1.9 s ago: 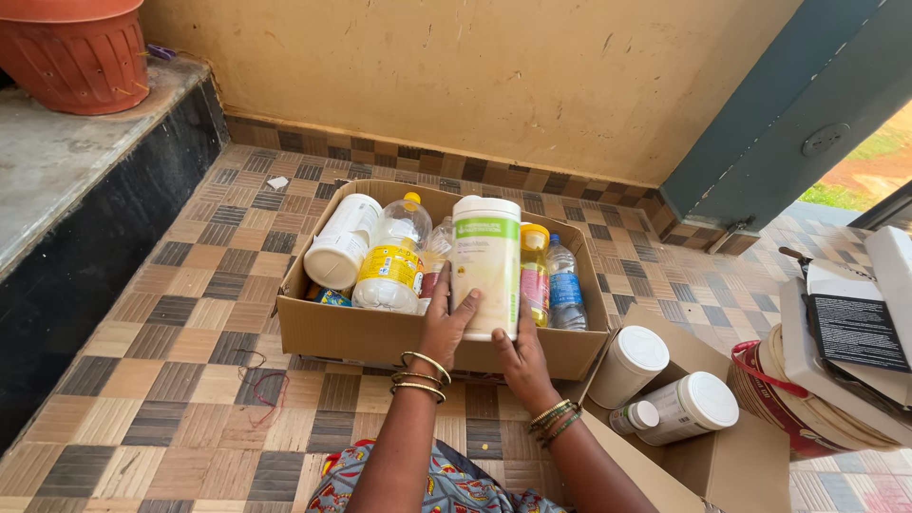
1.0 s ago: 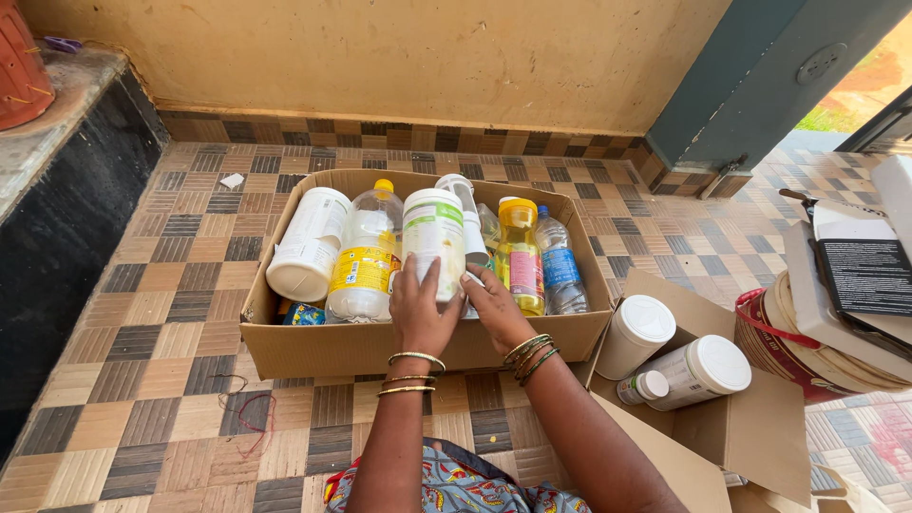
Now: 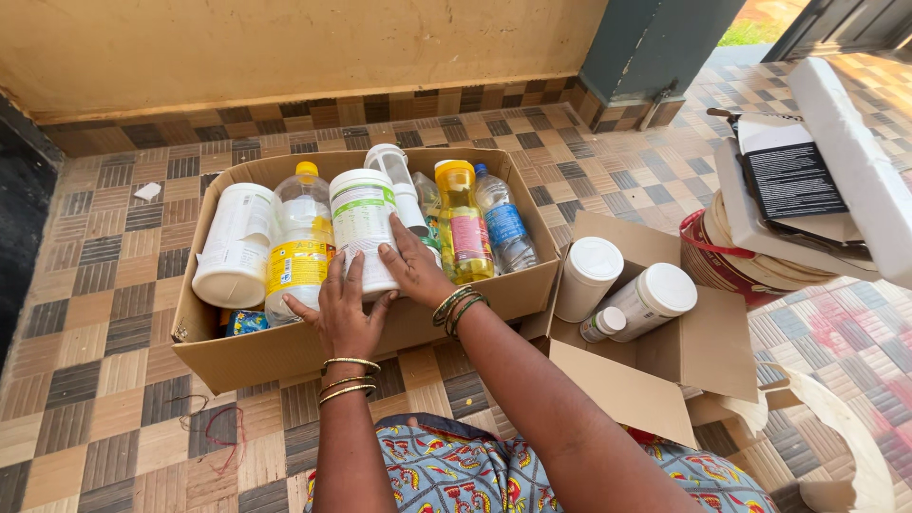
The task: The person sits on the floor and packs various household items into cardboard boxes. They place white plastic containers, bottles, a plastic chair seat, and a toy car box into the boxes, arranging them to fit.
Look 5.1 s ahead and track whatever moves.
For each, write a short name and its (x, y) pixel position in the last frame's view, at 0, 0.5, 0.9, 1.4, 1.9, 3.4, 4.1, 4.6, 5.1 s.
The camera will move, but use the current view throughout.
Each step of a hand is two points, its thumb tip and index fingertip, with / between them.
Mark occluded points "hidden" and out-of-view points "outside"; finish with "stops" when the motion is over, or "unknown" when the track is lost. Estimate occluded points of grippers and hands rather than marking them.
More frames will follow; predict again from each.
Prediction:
plain white canister: (587, 278) (587, 278) (587, 278) (583, 280) (581, 285) (668, 325) (637, 305) (633, 302) (612, 309)
left hand: (393, 294)/(359, 254) (390, 297)/(341, 259) (420, 301)/(410, 265) (507, 342)/(525, 304) (528, 347)/(545, 315) (655, 376)/(622, 301) (622, 331)/(610, 318) (627, 334)/(599, 314) (620, 347)/(578, 303)
right hand: (381, 249)/(391, 213) (456, 322)/(438, 281) (511, 322)/(506, 295) (579, 293)/(603, 259) (565, 301)/(589, 255) (724, 311)/(690, 290) (674, 309)/(635, 293) (677, 302)/(640, 286) (648, 310)/(629, 307)

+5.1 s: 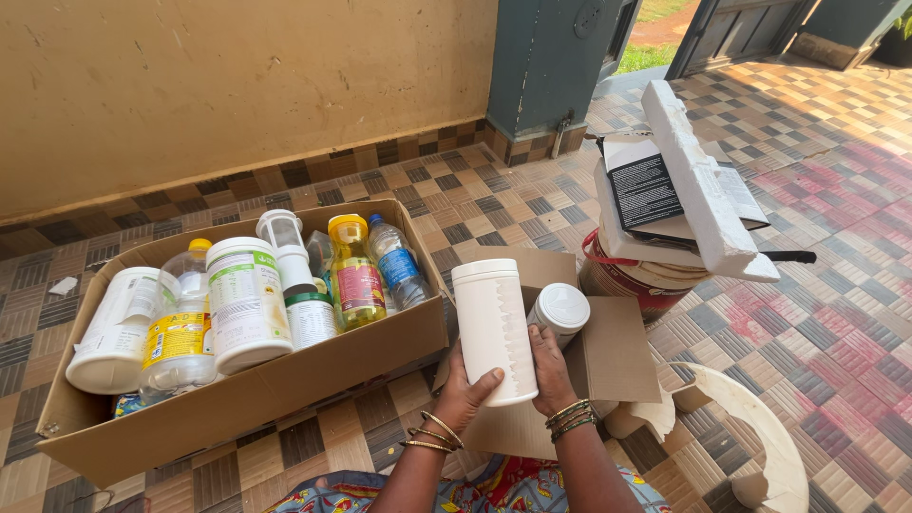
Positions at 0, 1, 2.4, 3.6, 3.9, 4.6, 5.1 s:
plain white canister: (494, 332) (420, 343) (415, 339) (338, 264) (324, 275) (321, 270) (320, 264)
left hand: (501, 370)/(471, 331) (391, 392)/(392, 358) (427, 409)/(367, 355) (355, 334)/(312, 302) (331, 328)/(302, 293) (327, 335)/(305, 307) (329, 337)/(303, 308)
right hand: (535, 327)/(521, 326) (465, 366)/(439, 349) (438, 376)/(434, 354) (355, 289)/(363, 265) (345, 275)/(349, 257) (345, 328)/(348, 270) (347, 322)/(349, 276)

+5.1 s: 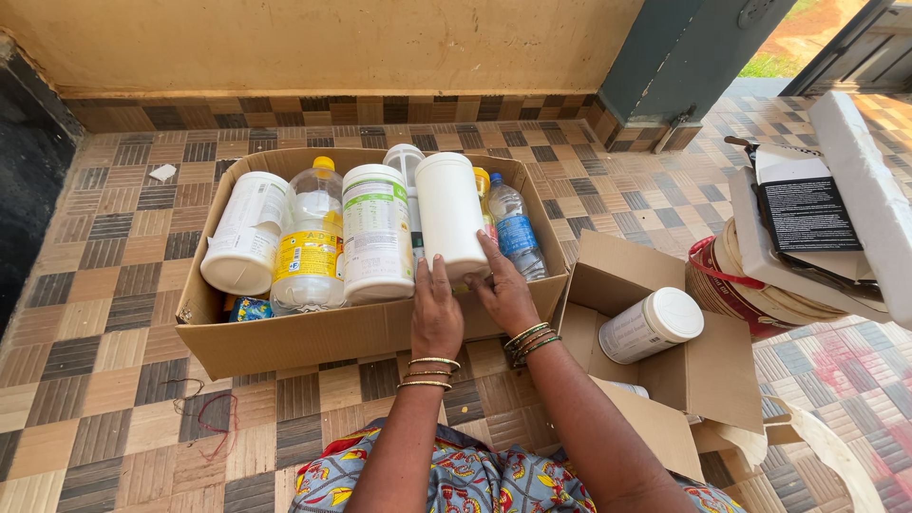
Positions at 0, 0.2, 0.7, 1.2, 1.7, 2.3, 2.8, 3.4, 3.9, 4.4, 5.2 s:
white canister with green label: (650, 326) (650, 326) (650, 326) (650, 326) (650, 323) (691, 321) (677, 399) (597, 412) (546, 368) (550, 260) (521, 210)
left hand: (447, 291)/(436, 257) (448, 296)/(435, 260) (472, 314)/(472, 277) (628, 363)/(637, 330) (635, 365)/(638, 306) (695, 378)/(721, 318) (697, 443)/(679, 354) (607, 406)/(566, 324) (520, 331)/(518, 300) (543, 296)/(530, 262) (514, 277)/(518, 245)
right hand: (468, 281)/(481, 235) (475, 280)/(487, 238) (571, 342)/(569, 319) (692, 347)/(711, 336) (664, 350)/(684, 320) (725, 362)/(757, 324) (718, 396)/(742, 355) (609, 428)/(660, 365) (556, 439)/(595, 359) (565, 300)/(583, 263) (526, 246)/(541, 211)

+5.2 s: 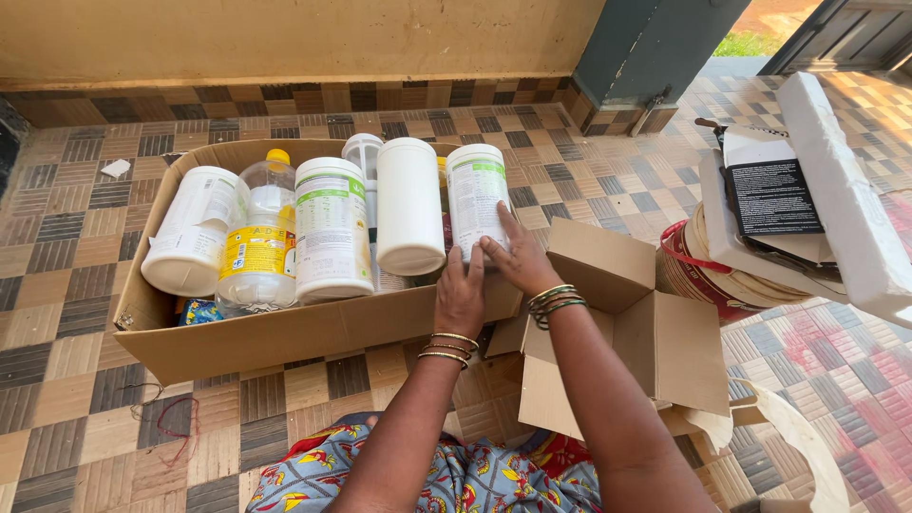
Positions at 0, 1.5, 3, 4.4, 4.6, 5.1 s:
broken cream plastic chair seat: (801, 435) (801, 435) (805, 463) outside outside (592, 352)
left hand: (475, 274)/(477, 241) (461, 311)/(470, 283) (680, 431)/(682, 412) outside/(783, 431) (736, 463)/(690, 381) (458, 412)/(394, 341)
right hand: (485, 242)/(501, 204) (499, 339)/(499, 275) outside outside outside (596, 458)/(638, 422)

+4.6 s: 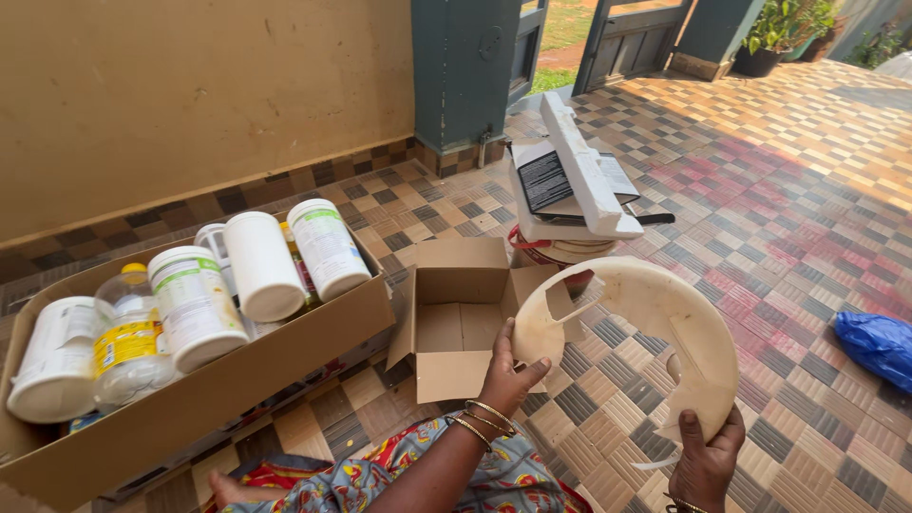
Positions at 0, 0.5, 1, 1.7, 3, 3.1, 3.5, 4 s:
broken cream plastic chair seat: (670, 302) (370, 333) (272, 309) (20, 270) outside outside outside (1, 232)
left hand: (549, 360)/(513, 318) (305, 389)/(236, 351) (189, 444)/(183, 400) (3, 458)/outside (94, 341)/outside (94, 336)/outside (108, 323)/outside (78, 325)/outside
right hand: (689, 412)/(720, 397) (459, 403)/(484, 363) (429, 353)/(433, 328) (251, 295)/(264, 244) (137, 251)/(139, 219) (142, 248)/(137, 206) (155, 240)/(140, 212) (156, 231)/(146, 210)

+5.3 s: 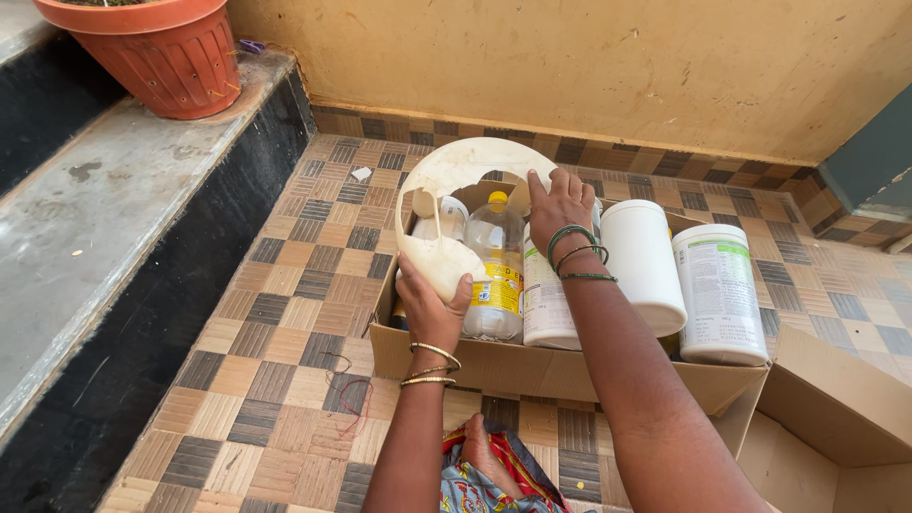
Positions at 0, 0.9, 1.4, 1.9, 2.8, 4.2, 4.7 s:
plain white canister: (643, 266) (643, 266) (643, 266) (643, 266) (643, 266) (631, 279) (624, 271)
broken cream plastic chair seat: (470, 160) (462, 170) stops
left hand: (470, 278)/(398, 254) (450, 282)/(409, 250) (447, 287)/(397, 248) (451, 291)/(394, 254) (440, 297)/(410, 255) (433, 293)/(409, 256) (431, 289)/(401, 256)
right hand: (538, 210)/(533, 175) (536, 207)/(535, 203) (545, 237)/(568, 214) (509, 306)/(539, 256) (530, 314)/(566, 282) (585, 331)/(634, 298) (592, 320)/(643, 303)

